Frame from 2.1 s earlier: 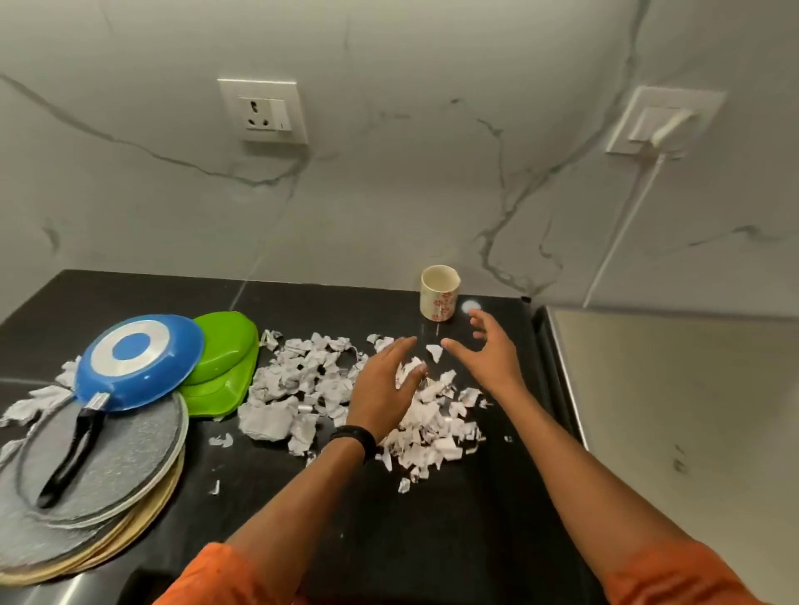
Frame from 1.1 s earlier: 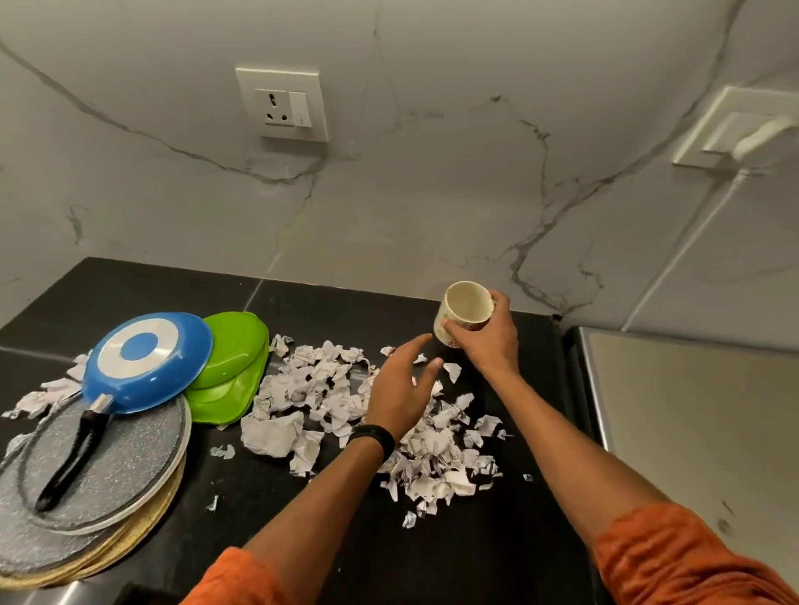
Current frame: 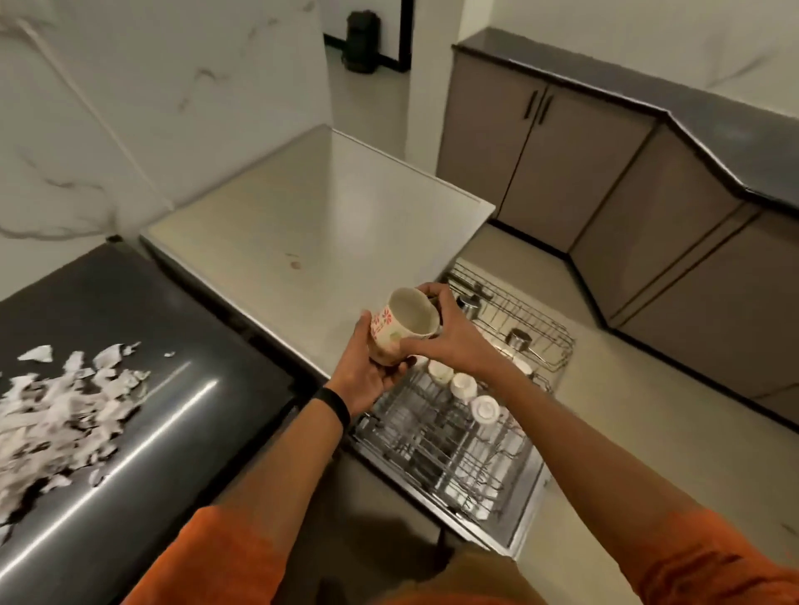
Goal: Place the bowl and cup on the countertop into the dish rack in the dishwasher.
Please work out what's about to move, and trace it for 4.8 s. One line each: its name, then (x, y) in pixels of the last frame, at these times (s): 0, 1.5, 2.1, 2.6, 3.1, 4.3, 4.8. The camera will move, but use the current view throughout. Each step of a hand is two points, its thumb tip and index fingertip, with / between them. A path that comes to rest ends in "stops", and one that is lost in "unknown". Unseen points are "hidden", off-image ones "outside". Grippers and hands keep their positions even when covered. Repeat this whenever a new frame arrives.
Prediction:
cream cup with red flowers: (403, 324) (440, 389) (441, 390) (443, 389) (445, 402) stops
left hand: (369, 313)/(408, 334) (437, 392)/(431, 391) (437, 394)/(432, 390) (444, 386)/(436, 386) (445, 401)/(433, 395) (496, 396)/(487, 392) (541, 419)/(541, 423)
right hand: (399, 347)/(418, 293) (455, 405)/(439, 376) (449, 382)/(442, 374) (452, 385)/(442, 374) (454, 401)/(445, 385) (504, 389)/(496, 374) (570, 393)/(562, 391)

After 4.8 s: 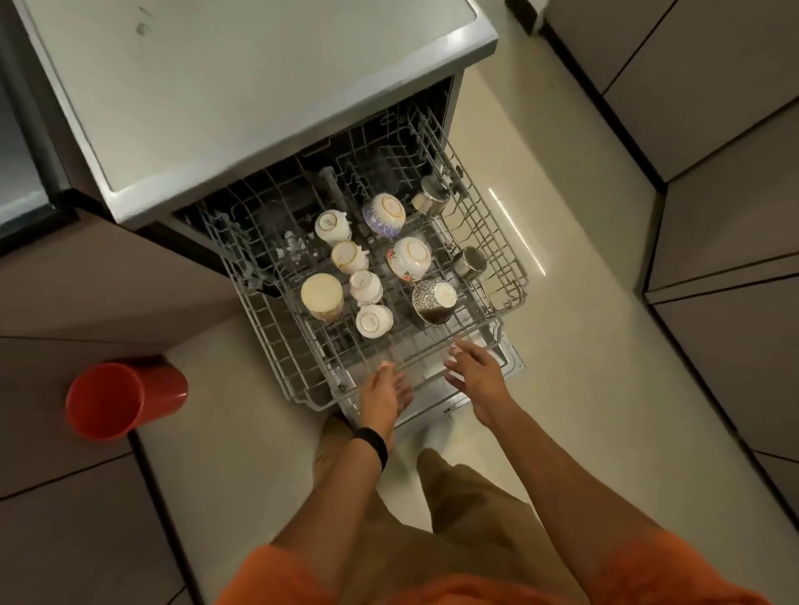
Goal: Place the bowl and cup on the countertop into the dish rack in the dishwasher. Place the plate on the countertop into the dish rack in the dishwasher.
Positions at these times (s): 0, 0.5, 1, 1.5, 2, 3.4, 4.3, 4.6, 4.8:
grey wire cup rack: (366, 259) (366, 259) (361, 255) (341, 208) (328, 182) (318, 175) stops
left hand: (390, 363)/(398, 366) (357, 370)/(387, 380) (351, 364)/(390, 373) (315, 313)/(362, 315) (284, 250)/(326, 242) (252, 211)/(285, 205) outside outside outside
right hand: (455, 352)/(453, 345) (465, 328)/(450, 343) (463, 322)/(450, 337) (435, 269)/(420, 285) (392, 211)/(376, 212) (346, 192)/(345, 173) outside outside outside

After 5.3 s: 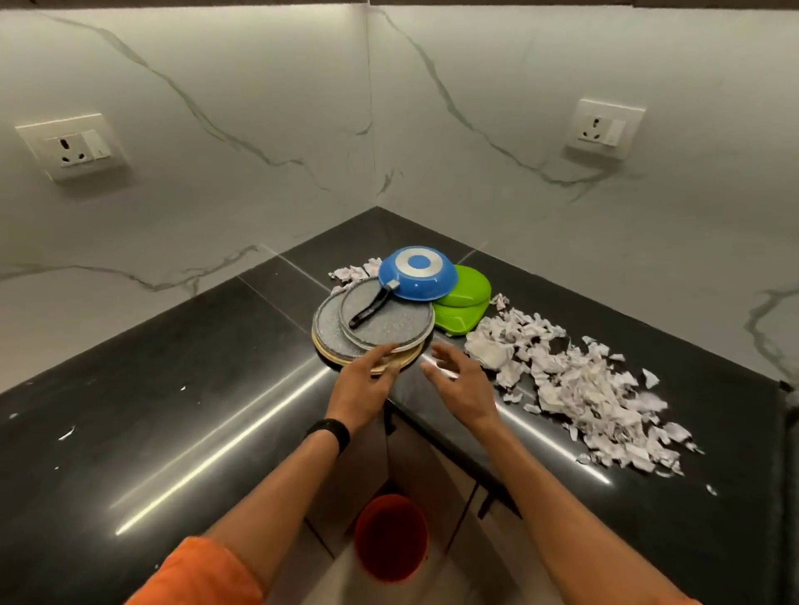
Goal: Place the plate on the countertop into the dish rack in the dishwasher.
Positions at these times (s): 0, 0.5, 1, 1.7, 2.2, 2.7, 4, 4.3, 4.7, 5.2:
blue frying pan with black handle: (417, 273) (417, 273) (417, 271) (448, 254) (553, 299) (797, 571) outside outside outside outside
left hand: (399, 365)/(399, 344) (400, 279)/(398, 266) (411, 259)/(400, 251) (439, 254)/(420, 238) (533, 307)/(520, 275) (769, 567)/outside outside outside outside outside
right hand: (422, 367)/(429, 347) (412, 281)/(432, 276) (416, 263)/(445, 266) (459, 246)/(488, 232) (551, 295)/(609, 262) (770, 600)/outside outside outside outside outside

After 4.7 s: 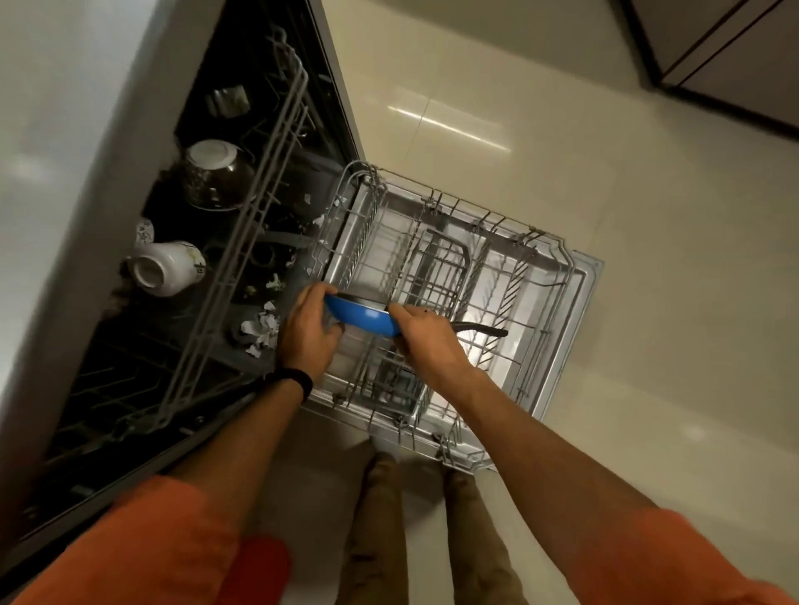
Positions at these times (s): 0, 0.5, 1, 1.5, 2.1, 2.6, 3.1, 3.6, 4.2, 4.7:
blue frying pan with black handle: (363, 314) (353, 292) (362, 271) (371, 262) (370, 261) (369, 261) (369, 270) stops
left hand: (339, 327)/(336, 294) (330, 303)/(330, 276) (338, 277)/(336, 240) (353, 257)/(346, 219) (362, 269)/(361, 224) (365, 282)/(371, 229) (384, 336)/(386, 274) outside unknown
right hand: (399, 337)/(389, 317) (380, 310)/(373, 291) (383, 288)/(383, 262) (388, 268)/(398, 236) (397, 285)/(399, 240) (399, 297)/(398, 248) (432, 342)/(437, 283) outside unknown

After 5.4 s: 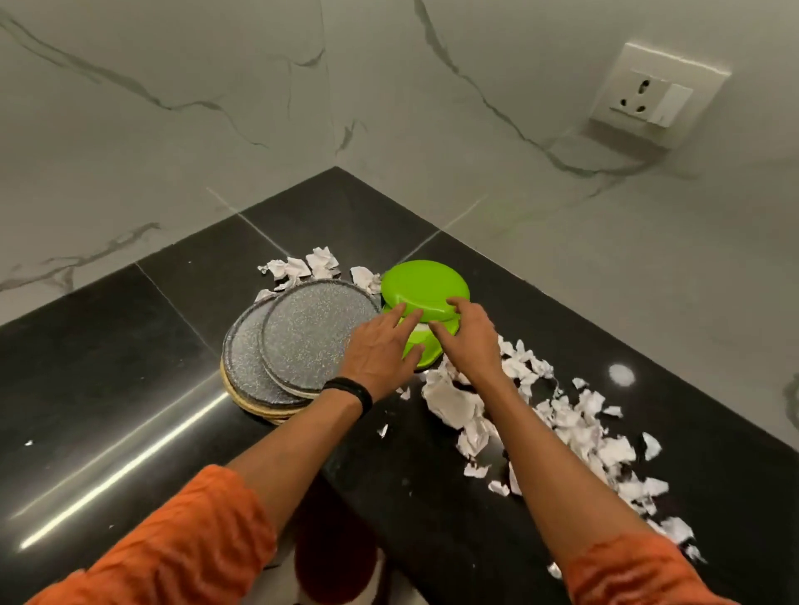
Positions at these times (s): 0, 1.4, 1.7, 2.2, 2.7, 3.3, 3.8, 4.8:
round green plate: (424, 289) (448, 296) (463, 396) outside outside outside outside outside
left hand: (421, 346)/(417, 310) (415, 320)/(416, 271) (442, 394)/(467, 332) outside outside outside outside outside
right hand: (431, 325)/(449, 304) (445, 322)/(463, 314) (469, 434)/(485, 428) outside unknown

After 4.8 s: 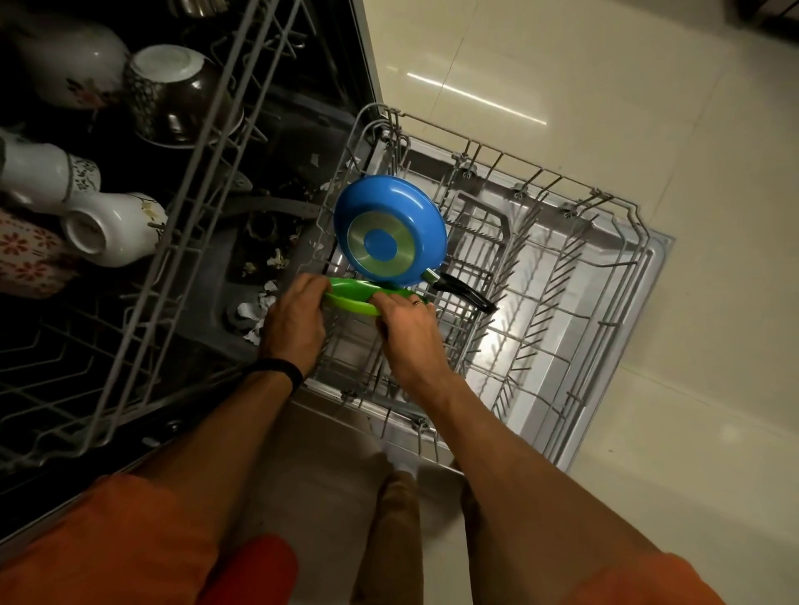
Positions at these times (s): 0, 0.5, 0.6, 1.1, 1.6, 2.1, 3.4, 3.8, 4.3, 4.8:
round green plate: (366, 297) (359, 290) (362, 290) (376, 287) (372, 285) (384, 288) (366, 295) (366, 295) hidden hidden
left hand: (313, 302)/(329, 292) (324, 295)/(341, 275) (327, 297)/(343, 275) (337, 295)/(357, 270) (347, 294)/(353, 265) (353, 302)/(363, 271) (336, 396)/(341, 325) unknown
right hand: (381, 325)/(369, 301) (375, 308)/(368, 292) (377, 307)/(369, 292) (393, 303)/(389, 292) (398, 329)/(400, 274) (415, 335)/(419, 279) (416, 416)/(429, 347) unknown

